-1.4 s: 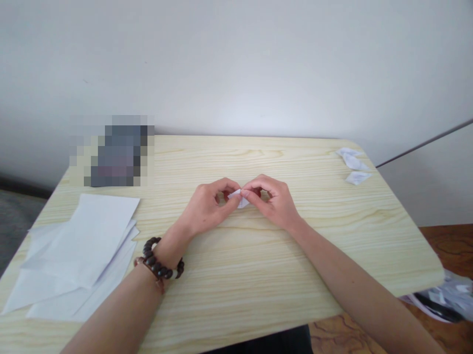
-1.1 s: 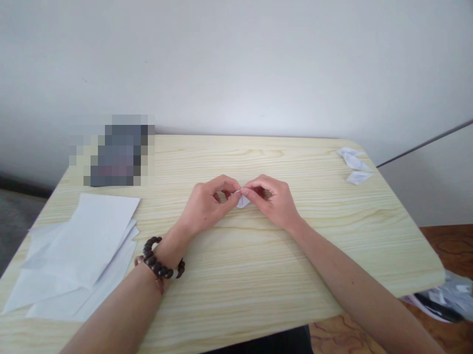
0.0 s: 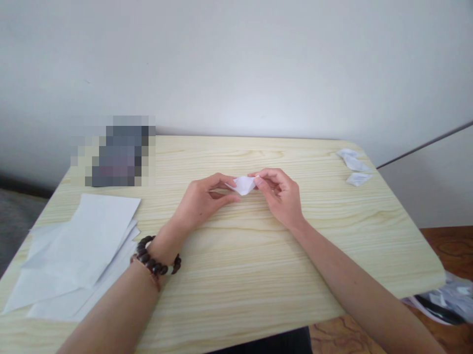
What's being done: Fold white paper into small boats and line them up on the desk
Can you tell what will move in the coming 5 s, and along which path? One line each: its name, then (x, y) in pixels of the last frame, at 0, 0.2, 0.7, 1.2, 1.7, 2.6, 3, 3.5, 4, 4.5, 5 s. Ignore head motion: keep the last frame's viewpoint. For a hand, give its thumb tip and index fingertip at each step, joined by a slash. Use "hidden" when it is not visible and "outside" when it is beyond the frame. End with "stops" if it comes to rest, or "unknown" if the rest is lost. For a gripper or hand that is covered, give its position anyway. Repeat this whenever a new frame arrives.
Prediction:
left hand: (242, 196)/(236, 189) (236, 189)/(228, 190) (235, 185)/(225, 187) (234, 192)/(236, 192) (236, 190)/(232, 192) (237, 191)/(232, 192) (232, 183)/(232, 177) (233, 190)/(234, 187) (231, 192)/(230, 192) (234, 192)/(238, 190) (235, 193)/(239, 196)
right hand: (256, 181)/(256, 179) (258, 179)/(259, 179) (255, 186)/(256, 176) (247, 194)/(245, 193) (246, 191)/(247, 192) (245, 190)/(250, 190) (250, 187)/(248, 185) (245, 192)/(240, 192) (256, 195)/(242, 201) (243, 196)/(239, 189) (243, 194)/(238, 196)

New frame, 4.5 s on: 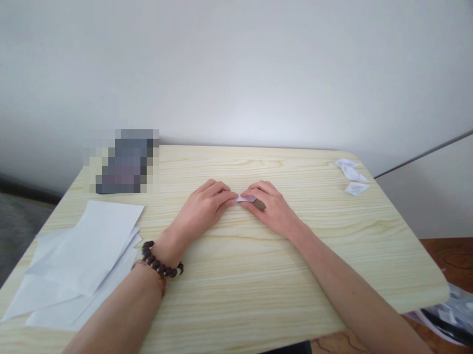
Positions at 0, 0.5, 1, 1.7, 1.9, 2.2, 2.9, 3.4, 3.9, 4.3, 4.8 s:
left hand: (235, 200)/(239, 199) (236, 202)/(240, 205) (236, 199)/(231, 209) (239, 204)/(237, 215) (237, 198)/(234, 216) (239, 202)/(239, 196) (242, 207)/(246, 205) (243, 206)/(240, 212) (240, 204)/(241, 217) (240, 200)/(244, 202) (241, 206)/(243, 204)
right hand: (244, 204)/(240, 198) (244, 203)/(239, 204) (248, 203)/(246, 204) (247, 201)/(247, 209) (249, 199)/(247, 208) (250, 198)/(246, 199) (247, 208)/(244, 209) (248, 205)/(244, 211) (247, 205)/(244, 209) stops

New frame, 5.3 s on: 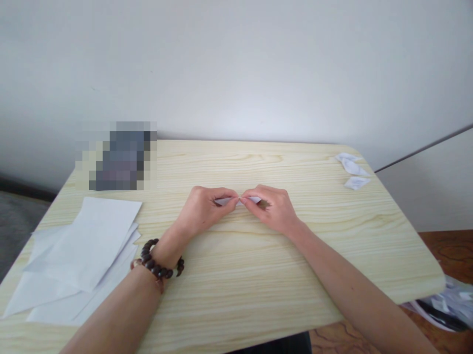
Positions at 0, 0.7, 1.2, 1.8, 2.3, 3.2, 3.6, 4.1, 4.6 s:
left hand: (238, 199)/(239, 202) (235, 197)/(237, 197) (235, 197)/(236, 190) (235, 198)/(233, 198) (236, 201)/(235, 198) (233, 200)/(236, 196) (232, 200)/(234, 200) (233, 199)/(234, 199) (235, 201)/(237, 196)
right hand: (243, 200)/(241, 203) (245, 200)/(242, 197) (252, 196)/(245, 193) (252, 198)/(247, 199) (251, 199)/(247, 202) (250, 201)/(244, 198) (247, 200)/(242, 198) (245, 200)/(242, 200) (244, 201)/(241, 199)

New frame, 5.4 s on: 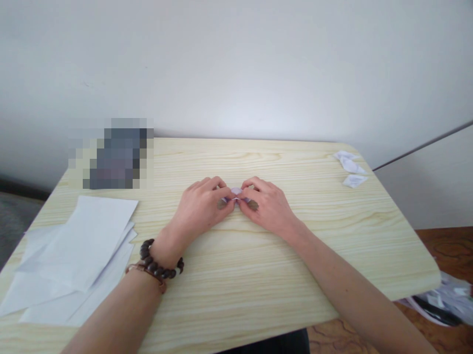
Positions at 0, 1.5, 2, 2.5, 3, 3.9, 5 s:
left hand: (232, 200)/(231, 199) (224, 193)/(227, 192) (225, 194)/(222, 196) (224, 192)/(222, 198) (223, 197)/(218, 190) (226, 197)/(225, 198) (226, 195)/(223, 189)
right hand: (240, 200)/(237, 199) (252, 189)/(252, 189) (251, 191)/(250, 189) (250, 191)/(249, 194) (251, 193)/(251, 188) (249, 196)/(248, 196) (248, 194)/(246, 185)

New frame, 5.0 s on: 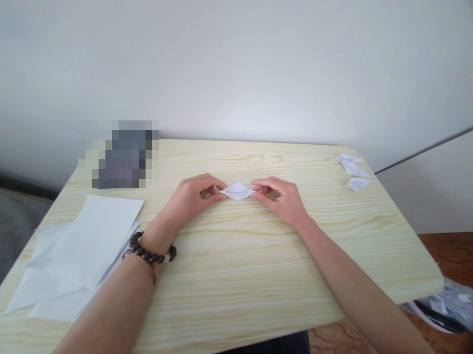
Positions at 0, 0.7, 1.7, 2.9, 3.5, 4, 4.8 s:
small white paper boat: (237, 191) (237, 192) (311, 196) (359, 206) stops
white paper sheet: (95, 237) (95, 237) (95, 237) (95, 237) (77, 251) (153, 192) (227, 185)
left hand: (230, 196)/(227, 190) (230, 198)/(228, 189) (242, 204)/(245, 195) (179, 215)/(160, 189) (117, 207)/(119, 214) (147, 170)/(146, 173) (210, 167)/(209, 168)
right hand: (252, 195)/(250, 187) (253, 194)/(251, 191) (325, 195)/(322, 196) (231, 196)/(227, 184) (232, 198)/(228, 187) (233, 196)/(228, 186) (255, 182)/(246, 191)

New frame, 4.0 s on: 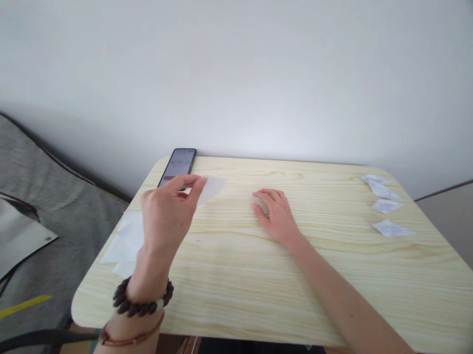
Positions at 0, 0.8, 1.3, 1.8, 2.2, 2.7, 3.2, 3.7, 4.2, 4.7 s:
white paper sheet: (203, 193) (254, 193) (258, 198) (263, 194) (263, 195) (264, 200) (259, 199) stops
left hand: (203, 178)/(200, 180) (241, 179)/(240, 179) (232, 176)/(241, 174) (256, 194)/(252, 192) (255, 191)/(255, 198) (244, 182)/(257, 187) (256, 193)/(256, 194) stops
right hand: (257, 204)/(253, 195) (276, 192)/(268, 200) (271, 192)/(276, 178) (270, 197)/(269, 201) (275, 195)/(271, 198) (279, 197)/(269, 198) (269, 198)/(265, 192) stops

